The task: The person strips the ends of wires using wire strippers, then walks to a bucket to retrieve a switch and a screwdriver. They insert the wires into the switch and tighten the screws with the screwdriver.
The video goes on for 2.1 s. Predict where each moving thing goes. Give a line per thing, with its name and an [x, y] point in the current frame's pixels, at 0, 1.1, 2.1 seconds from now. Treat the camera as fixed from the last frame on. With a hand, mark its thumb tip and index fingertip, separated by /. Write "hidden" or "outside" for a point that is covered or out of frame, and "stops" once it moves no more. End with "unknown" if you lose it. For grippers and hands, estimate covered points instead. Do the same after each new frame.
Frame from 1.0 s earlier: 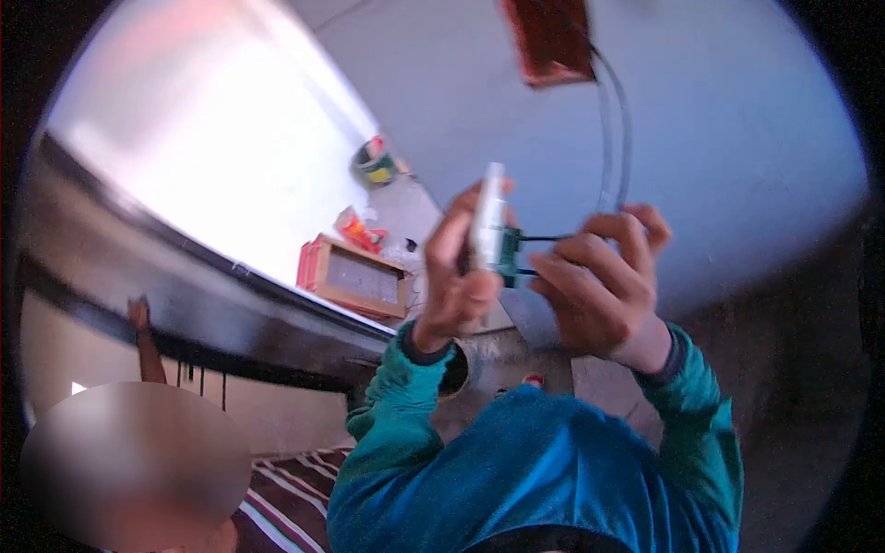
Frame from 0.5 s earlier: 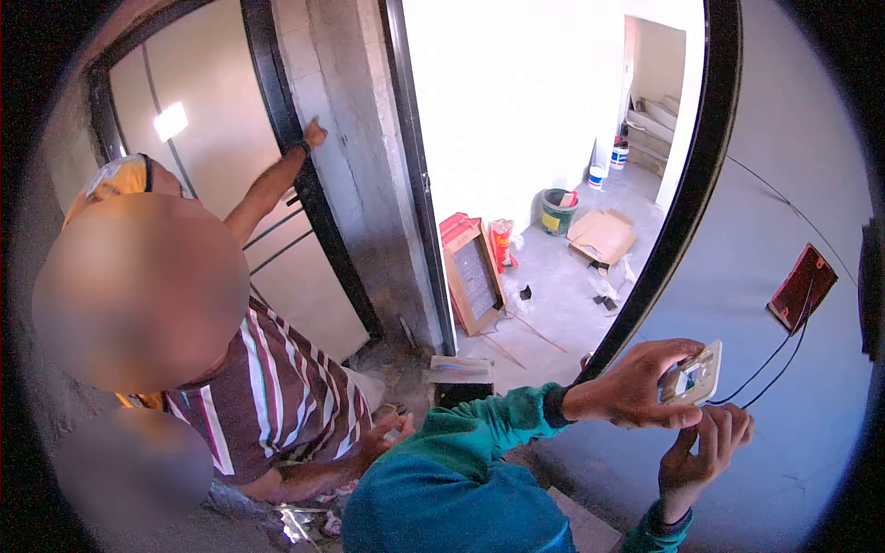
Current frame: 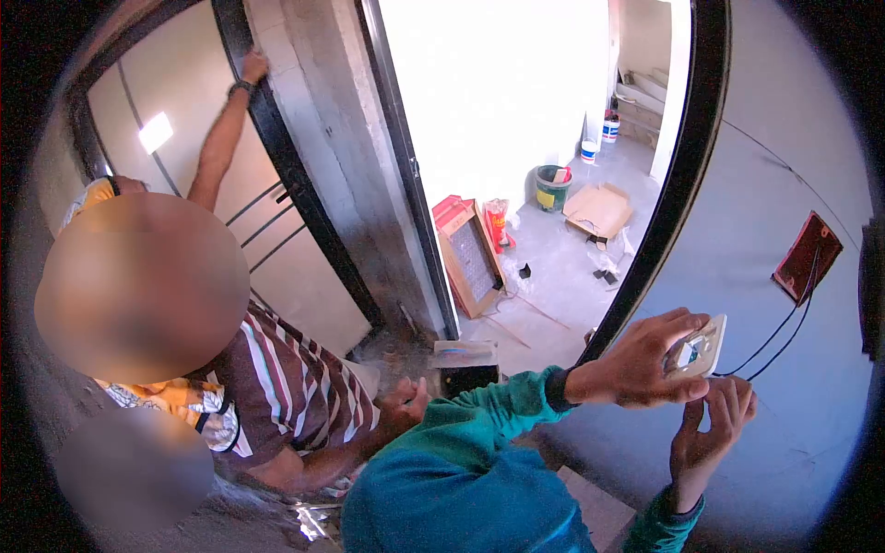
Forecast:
white switch plate with green back: [696, 351] [704, 365] [713, 395]
black electrical wire: [776, 333] [765, 377] [774, 390]
black electrical wire: [790, 340] [769, 388] [774, 412]
left hand: [702, 388]/[700, 322] [711, 367]/[710, 340] [727, 402]/[721, 365]
right hand: [695, 389]/[701, 388] [686, 427]/[708, 405] [707, 421]/[720, 408]

